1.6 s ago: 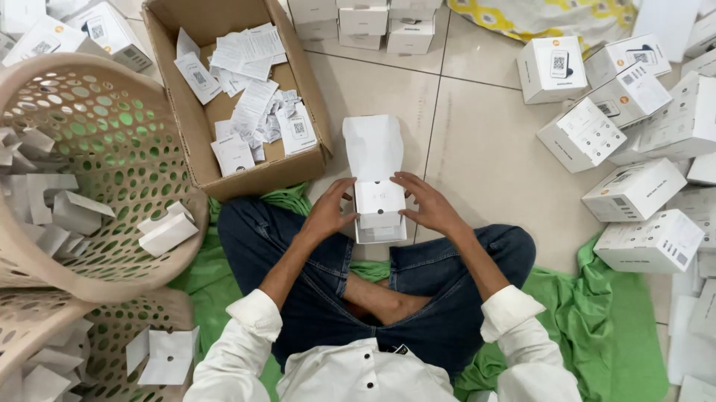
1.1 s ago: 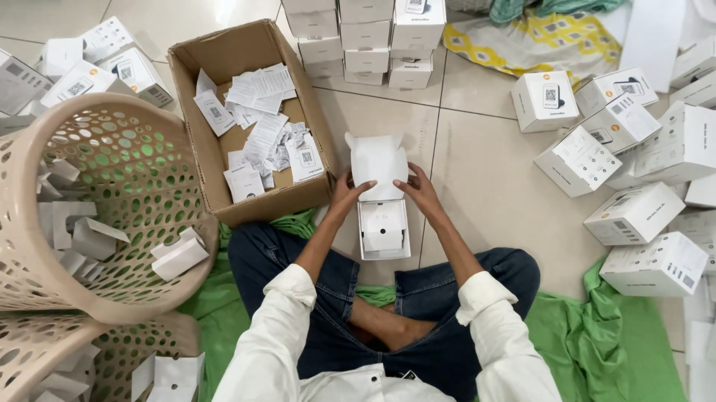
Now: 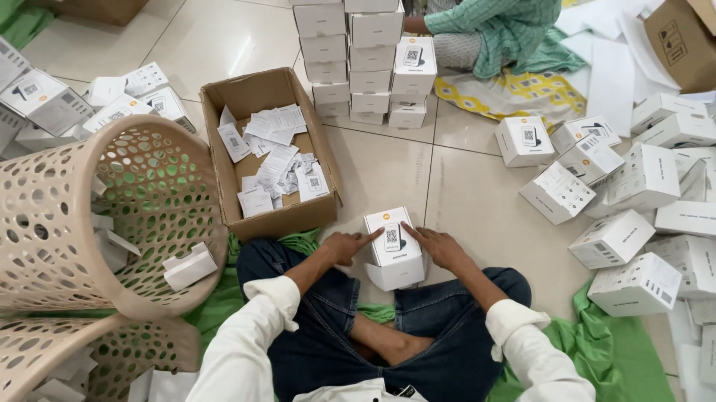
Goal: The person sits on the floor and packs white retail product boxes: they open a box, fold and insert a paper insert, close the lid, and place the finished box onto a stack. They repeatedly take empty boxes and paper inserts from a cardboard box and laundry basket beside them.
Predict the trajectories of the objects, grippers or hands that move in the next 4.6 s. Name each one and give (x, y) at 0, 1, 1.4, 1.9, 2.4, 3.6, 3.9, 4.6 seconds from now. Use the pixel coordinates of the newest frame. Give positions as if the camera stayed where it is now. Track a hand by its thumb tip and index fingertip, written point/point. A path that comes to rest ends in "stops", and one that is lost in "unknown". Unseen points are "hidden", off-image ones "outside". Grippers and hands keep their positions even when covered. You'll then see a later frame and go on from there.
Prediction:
white retail box: (394, 248) (393, 248) (392, 246) (391, 231) (384, 221) (442, 88) (425, 34) (433, 39)
left hand: (348, 263)/(382, 229) (376, 268)/(368, 259) (378, 269)/(365, 250) (375, 231)/(366, 216) (373, 221)/(365, 205) (423, 149)/(410, 113) (414, 101)/(389, 64) (447, 239)/(441, 201)
right hand: (434, 245)/(405, 222) (410, 275)/(416, 256) (401, 275)/(415, 257) (411, 239)/(416, 229) (391, 236)/(405, 206) (462, 122)/(465, 118) (439, 74)/(450, 65) (539, 244)/(549, 232)

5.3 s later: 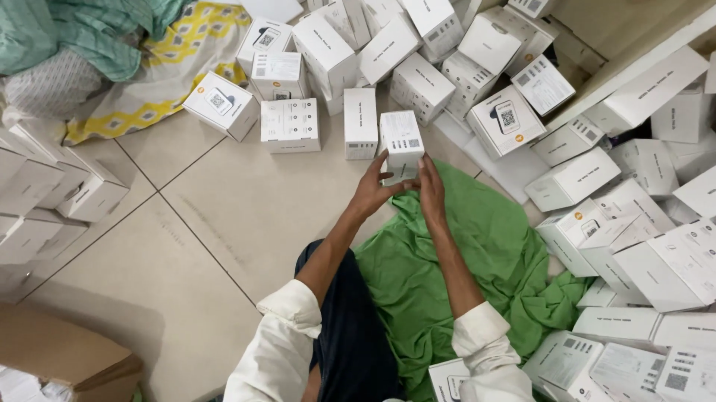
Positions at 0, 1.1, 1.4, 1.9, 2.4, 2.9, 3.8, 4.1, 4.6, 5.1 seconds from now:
white retail box: (401, 145) (270, 147) (283, 188) (283, 188) (258, 237) (243, 340) (104, 253) stops
white retail box: (360, 123) (360, 123) (360, 123) (360, 123) (360, 123) (360, 123) (360, 123) (360, 123) (369, 124) (277, 205)
left hand: (406, 185)/(385, 150) (210, 284)/(221, 258) (250, 283)/(259, 263) (281, 213)/(278, 201) (265, 244)/(256, 246) (239, 345)/(237, 332) (43, 248)/outside (198, 224)/(155, 186) (374, 161)/(354, 140) (265, 228)/(245, 204)
right hand: (422, 164)/(422, 151) (364, 214)/(343, 213) (349, 217)/(330, 221) (339, 177)/(341, 161) (290, 239)/(283, 227) (249, 333)/(254, 296) (54, 157)/(53, 135) (252, 143)/(246, 122) (384, 146)/(391, 133) (316, 209)/(303, 193)

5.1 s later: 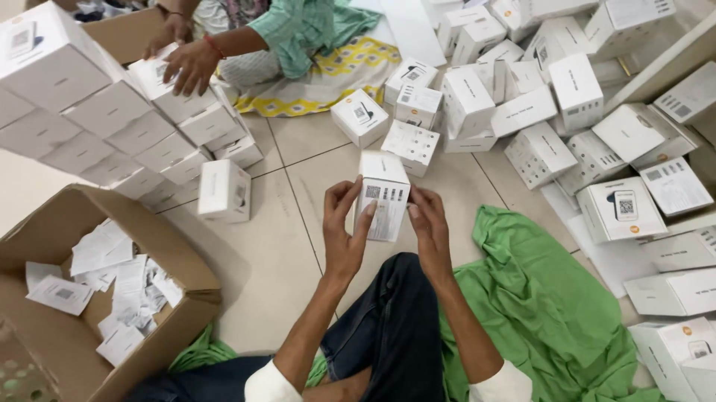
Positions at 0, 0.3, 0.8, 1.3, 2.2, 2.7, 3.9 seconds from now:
white retail box: (383, 195) (356, 173) (310, 186) (333, 324) (292, 339) (300, 315) (263, 279)
left hand: (370, 209)/(361, 184) (263, 299)/(272, 224) outside/(208, 321) outside/(239, 313) (290, 368)/(270, 345) (288, 356)/(303, 338) (218, 305)/(226, 290)
right hand: (416, 210)/(406, 194) (415, 242)/(405, 208) (443, 345)/(420, 249) (411, 295)/(383, 270) (307, 331)/(313, 296) (322, 318)/(333, 281) (314, 255)/(308, 236)

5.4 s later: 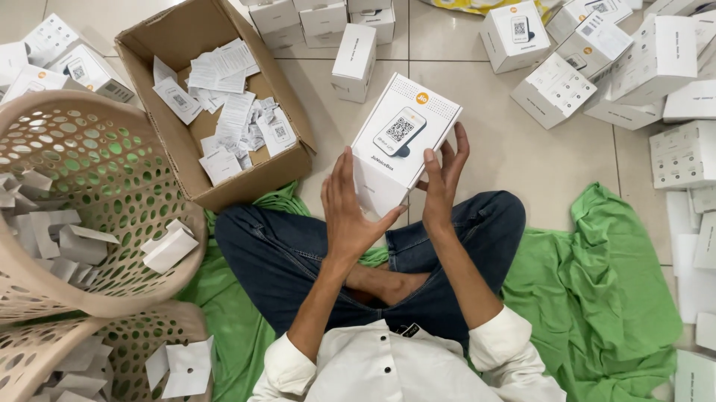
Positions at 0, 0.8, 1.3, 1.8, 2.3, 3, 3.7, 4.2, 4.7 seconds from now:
white retail box: (354, 63) (354, 63) (371, 50) outside outside hidden hidden hidden hidden
white retail box: (403, 140) outside outside stops
white retail box: hidden hidden hidden hidden outside outside (523, 251) (479, 258) (360, 183)
left hand: (407, 211)/(346, 150) (367, 95)/(328, 59) (354, 80)/(347, 76) outside (422, 108)/(421, 87) (635, 261)/(650, 251) (575, 254)/(565, 226) (502, 250)/(510, 214) (329, 195)/(337, 194)
right hand: (428, 152)/(462, 126) outside (389, 67)/(403, 48) outside (515, 102)/(525, 87) outside (612, 247)/(618, 242) (544, 277)/(559, 242) (393, 191)/(393, 178)

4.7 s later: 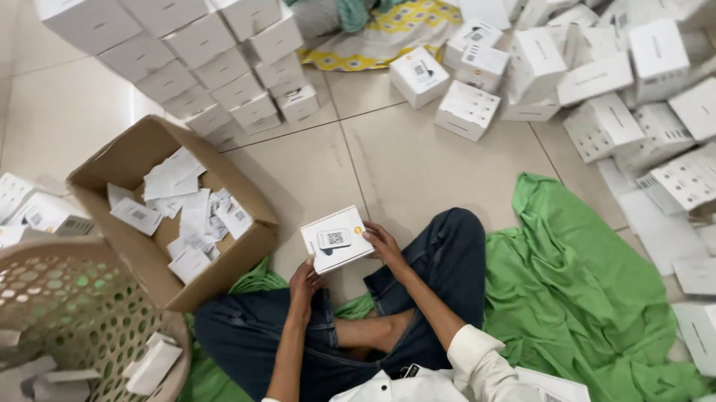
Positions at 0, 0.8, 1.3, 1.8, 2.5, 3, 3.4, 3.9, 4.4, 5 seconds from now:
white retail box: (337, 239) (349, 237) (344, 246) (344, 246) (332, 242) (337, 249) (331, 256) (308, 264) stops
bunch of white paper leaflets: hidden hidden hidden hidden hidden hidden hidden (185, 272) (169, 223) (186, 236)
left hand: (308, 261)/(317, 256) (338, 261)/(335, 264) (355, 274)/(357, 273) (345, 271)/(352, 269) (317, 234)/(298, 210) (343, 260)/(323, 226) (253, 283)/(236, 260) (203, 281)/(191, 261) (166, 238)/(165, 240) (170, 239)/(177, 236)
right hand: (365, 239)/(363, 226) (362, 245)/(377, 217) (358, 245)/(357, 228) (360, 249)/(360, 229) (361, 244)/(358, 233) (361, 256)/(358, 240) (327, 245)/(317, 232) (211, 245)/(208, 240) (189, 233)/(191, 223) (195, 228)/(205, 226)

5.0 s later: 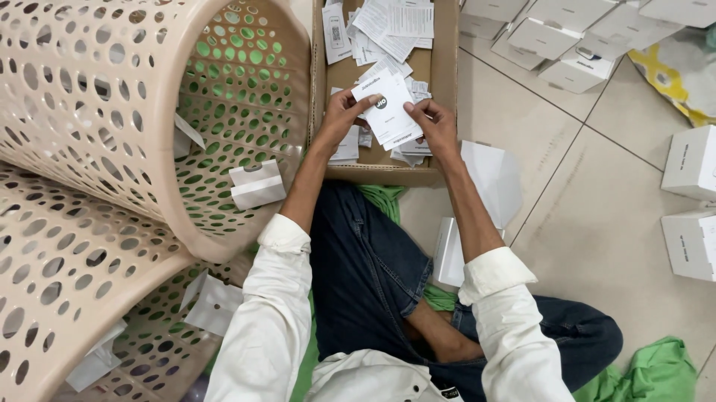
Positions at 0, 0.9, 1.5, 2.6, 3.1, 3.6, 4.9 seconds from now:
white retail box: (459, 246) (459, 246) (459, 246) (459, 246) (459, 246) (479, 253) (427, 256)
bunch of white paper leaflets: (388, 108) (435, 89) (436, 86) (424, 99) (423, 100) (468, 261) (420, 258)
left hand: (376, 98)/(379, 98) (350, 98)/(348, 71) (369, 96)/(358, 77) (364, 110)/(366, 88) (411, 121)/(411, 113) (457, 257)/(457, 245) (263, 271)/(251, 252)
right hand: (404, 109)/(410, 116) (443, 91)/(435, 80) (446, 90)/(435, 83) (431, 107)/(448, 74) (426, 109)/(426, 97) (503, 273)/(513, 259) (248, 203)/(229, 176)

